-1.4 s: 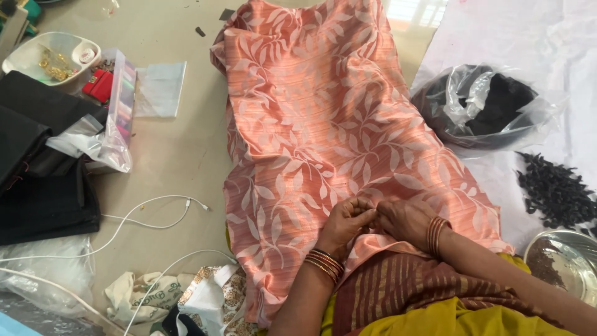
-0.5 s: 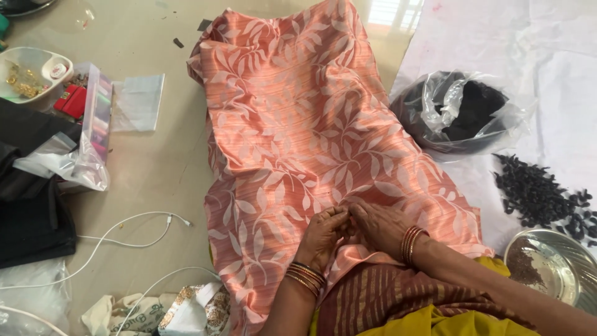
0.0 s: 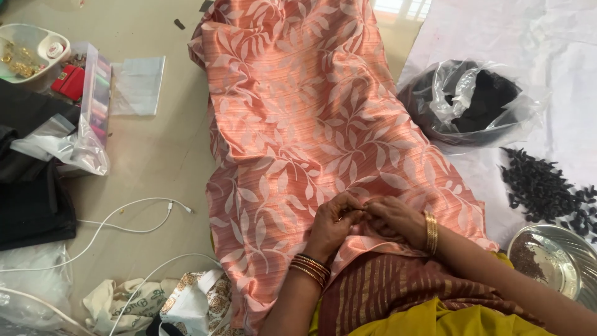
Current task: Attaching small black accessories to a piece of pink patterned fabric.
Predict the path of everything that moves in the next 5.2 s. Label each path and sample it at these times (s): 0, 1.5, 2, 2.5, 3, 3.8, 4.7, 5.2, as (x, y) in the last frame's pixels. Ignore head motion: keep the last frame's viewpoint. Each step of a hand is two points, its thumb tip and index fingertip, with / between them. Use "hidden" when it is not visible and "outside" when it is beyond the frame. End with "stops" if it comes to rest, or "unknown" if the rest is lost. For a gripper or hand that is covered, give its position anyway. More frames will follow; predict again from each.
left hand: (362, 213)/(363, 209) (358, 208)/(362, 208) (362, 216)/(359, 209) (360, 213)/(363, 209) (354, 214)/(352, 213) (356, 216)/(357, 211) (352, 207)/(356, 210) (352, 209)/(350, 212)
right hand: (375, 223)/(364, 212) (371, 206)/(368, 177) (366, 209)/(372, 189) (364, 213)/(366, 198) (367, 210)/(360, 190) (356, 214)/(370, 199) (355, 217)/(343, 201) (354, 219)/(352, 212)

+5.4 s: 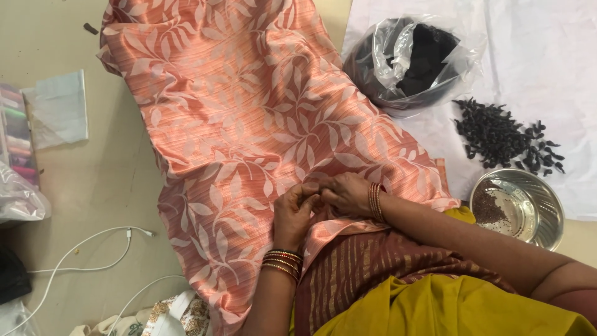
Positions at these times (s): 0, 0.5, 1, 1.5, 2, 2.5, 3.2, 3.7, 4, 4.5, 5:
small twisted black mesh piece: (319, 193) (322, 190) (328, 189) (350, 159) (541, 130) hidden hidden hidden hidden hidden hidden
left hand: (319, 196)/(321, 194) (324, 201)/(320, 192) (325, 198)/(323, 186) (325, 191)/(325, 171) (319, 184)/(314, 175) (306, 186)/(302, 177) (244, 181)/(253, 166) (245, 177)/(260, 162) (253, 179)/(270, 168) (257, 180)/(276, 172) (259, 171)/(282, 169)
right hand: (322, 191)/(328, 195) (325, 195)/(331, 204) (323, 184)/(338, 192) (361, 163)/(350, 171) (535, 130)/(534, 133) (535, 129)/(538, 130) (321, 171)/(314, 165) (357, 213)/(339, 201) (497, 164)/(492, 161) (509, 207)/(513, 201) (440, 70)/(439, 63)

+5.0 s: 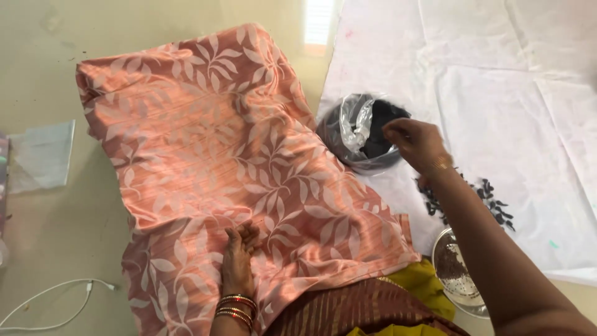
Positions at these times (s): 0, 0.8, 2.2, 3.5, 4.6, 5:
black mesh fabric square: hidden (399, 118) (262, 228) stops
left hand: (225, 227)/(250, 224) (231, 221)/(260, 219) (255, 221)/(250, 221) (257, 222)/(252, 222) (261, 223)/(254, 224) (263, 224)/(255, 225)
right hand: (388, 134)/(387, 129) (397, 126)/(398, 126) (269, 249)/(262, 198) (287, 219)/(276, 202) (274, 228)/(274, 222) (279, 226)/(276, 214)

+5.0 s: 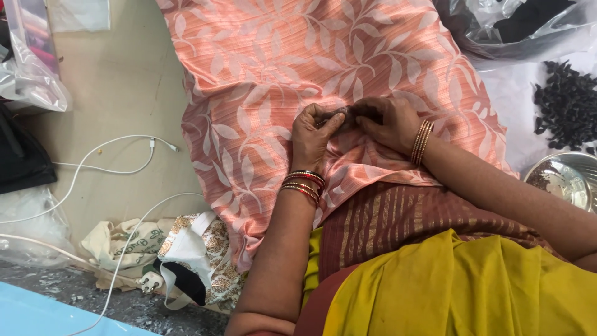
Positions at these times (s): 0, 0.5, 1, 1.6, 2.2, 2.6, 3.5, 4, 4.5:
black mesh fabric square: (343, 117) (346, 113) (340, 104) (344, 112) (322, 115) (329, 119) (326, 117) (326, 119) (329, 113)
left hand: (342, 115)/(333, 115) (337, 113)/(329, 112) (311, 100)/(310, 104) (336, 109)/(343, 102) (329, 114)/(335, 105) (338, 115)/(340, 110) (333, 113)/(340, 108) (341, 118)/(342, 113) (349, 120)/(351, 120)
right hand: (360, 120)/(356, 106) (366, 107)/(361, 105) (371, 97)/(363, 99) (366, 117)/(358, 111) (585, 162)/(591, 157) (543, 183)/(563, 157) (536, 180)/(562, 163) (534, 173)/(557, 157) (553, 111)/(559, 108)

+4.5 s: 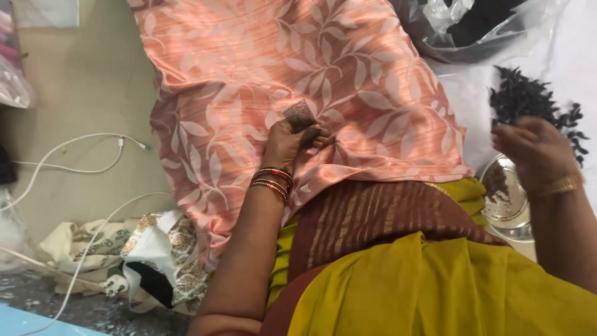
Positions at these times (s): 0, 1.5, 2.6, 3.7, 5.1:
black mesh fabric square: (300, 117) (310, 119) (313, 123) stops
left hand: (319, 125)/(322, 125) (311, 109)/(325, 114) (307, 108)/(323, 112) stops
right hand: (506, 124)/(513, 121) (320, 125)/(320, 110) (330, 113)/(325, 114) (341, 121)/(337, 113) (340, 127)/(335, 115)

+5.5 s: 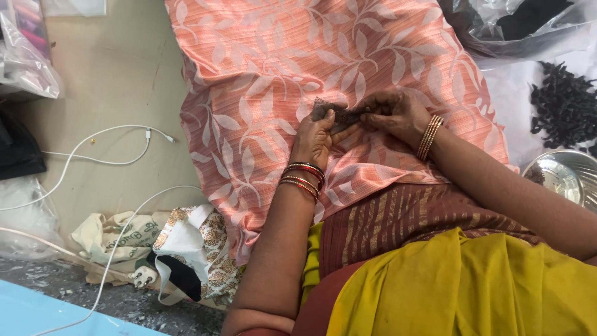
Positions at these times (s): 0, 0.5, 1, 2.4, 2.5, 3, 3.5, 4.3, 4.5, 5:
black mesh fabric square: (337, 115) (335, 120) (334, 122) (349, 113) (349, 114) (342, 117) (343, 117) (345, 116) (346, 116) (352, 111)
left hand: (331, 108)/(342, 107) (333, 116)/(343, 115) (338, 122)/(344, 118) (349, 131)/(349, 108) (350, 137)/(351, 112) (344, 131)/(347, 117) (341, 127)/(333, 119) (343, 124)/(340, 119) (344, 127)/(342, 122) (352, 131)/(350, 117)
right hand: (365, 120)/(359, 110) (356, 126)/(351, 117) (352, 130)/(348, 124) (357, 116)/(354, 110) (356, 116)/(354, 110) (357, 119)/(354, 113) (356, 126)/(352, 119) (357, 126)/(353, 117) (357, 125)/(352, 116) (360, 117)/(359, 106)

